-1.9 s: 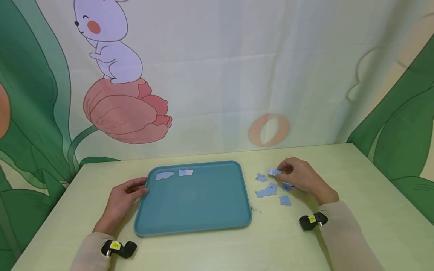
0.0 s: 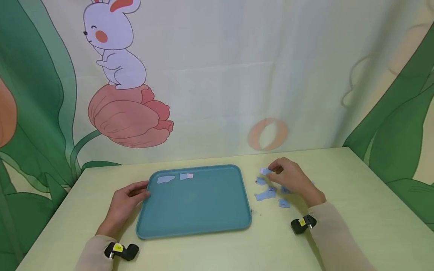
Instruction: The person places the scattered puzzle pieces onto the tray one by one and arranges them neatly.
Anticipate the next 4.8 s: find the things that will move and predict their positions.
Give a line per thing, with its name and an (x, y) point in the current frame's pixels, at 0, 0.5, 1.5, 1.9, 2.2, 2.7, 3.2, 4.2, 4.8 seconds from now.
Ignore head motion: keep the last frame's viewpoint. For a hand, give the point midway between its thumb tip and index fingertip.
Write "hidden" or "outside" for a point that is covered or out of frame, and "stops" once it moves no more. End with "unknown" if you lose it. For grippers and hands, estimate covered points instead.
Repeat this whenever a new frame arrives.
squarish blue paper piece with white edge: (267, 172) (253, 168) (215, 166) (210, 166) (208, 169) (205, 171) (205, 173) stops
right hand: (265, 169) (252, 166) (216, 165) (214, 165) (210, 166) (207, 168) (206, 170) (206, 172) (216, 165)

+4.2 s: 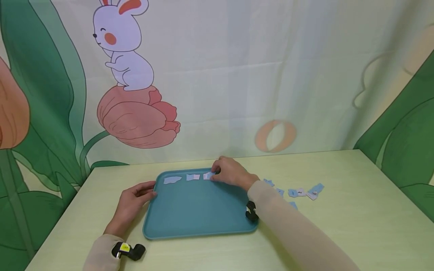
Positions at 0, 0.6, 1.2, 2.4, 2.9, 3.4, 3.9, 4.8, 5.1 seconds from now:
right hand: (212, 173) (222, 167) (243, 166) (265, 173) (264, 178) stops

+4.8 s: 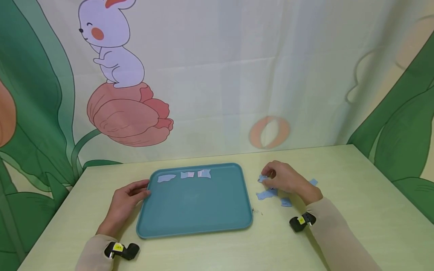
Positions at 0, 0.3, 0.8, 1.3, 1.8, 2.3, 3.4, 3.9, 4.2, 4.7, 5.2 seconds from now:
small star-like blue paper piece: (262, 178) (263, 179) (257, 174) (242, 168) (232, 169) (225, 171) stops
right hand: (260, 176) (260, 176) (254, 172) (239, 167) (230, 167) (223, 169) (221, 171) (224, 171) (223, 171) (223, 170) (236, 167)

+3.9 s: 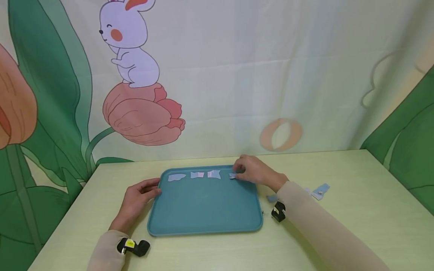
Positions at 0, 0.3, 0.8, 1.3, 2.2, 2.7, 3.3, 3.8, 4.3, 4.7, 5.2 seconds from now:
long jagged blue paper piece: (273, 198) (273, 198) (273, 198) (273, 198) (273, 198) (273, 198) (280, 197) (280, 194) (279, 194) (279, 192) (277, 189)
right hand: (233, 172) (232, 172) (232, 171) (245, 169) (270, 177) (276, 186) (278, 191) (278, 191) (277, 192) (278, 190) (275, 188)

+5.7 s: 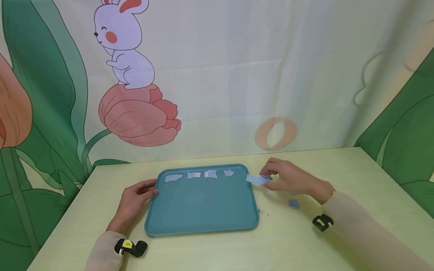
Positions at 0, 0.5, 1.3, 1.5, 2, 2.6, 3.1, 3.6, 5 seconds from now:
long jagged blue paper piece: (258, 179) (232, 176) (197, 179) (191, 182) (179, 188) (174, 188) stops
right hand: (259, 179) (235, 175) (203, 178) (197, 180) (185, 186) (181, 185) (180, 185) (179, 184) (212, 171)

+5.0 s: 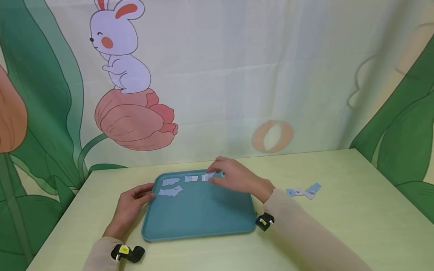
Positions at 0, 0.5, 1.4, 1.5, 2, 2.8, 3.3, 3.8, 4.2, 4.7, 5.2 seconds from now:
blue and white paper piece with dark marks: (294, 192) (294, 192) (294, 192) (294, 192) (294, 192) (294, 192) (293, 192) (291, 190) (291, 189) (291, 186) (290, 182)
right hand: (209, 174) (228, 177) (264, 175) (267, 174) (281, 175) (287, 185) (286, 186) (288, 186) (289, 186) (289, 184) (287, 179)

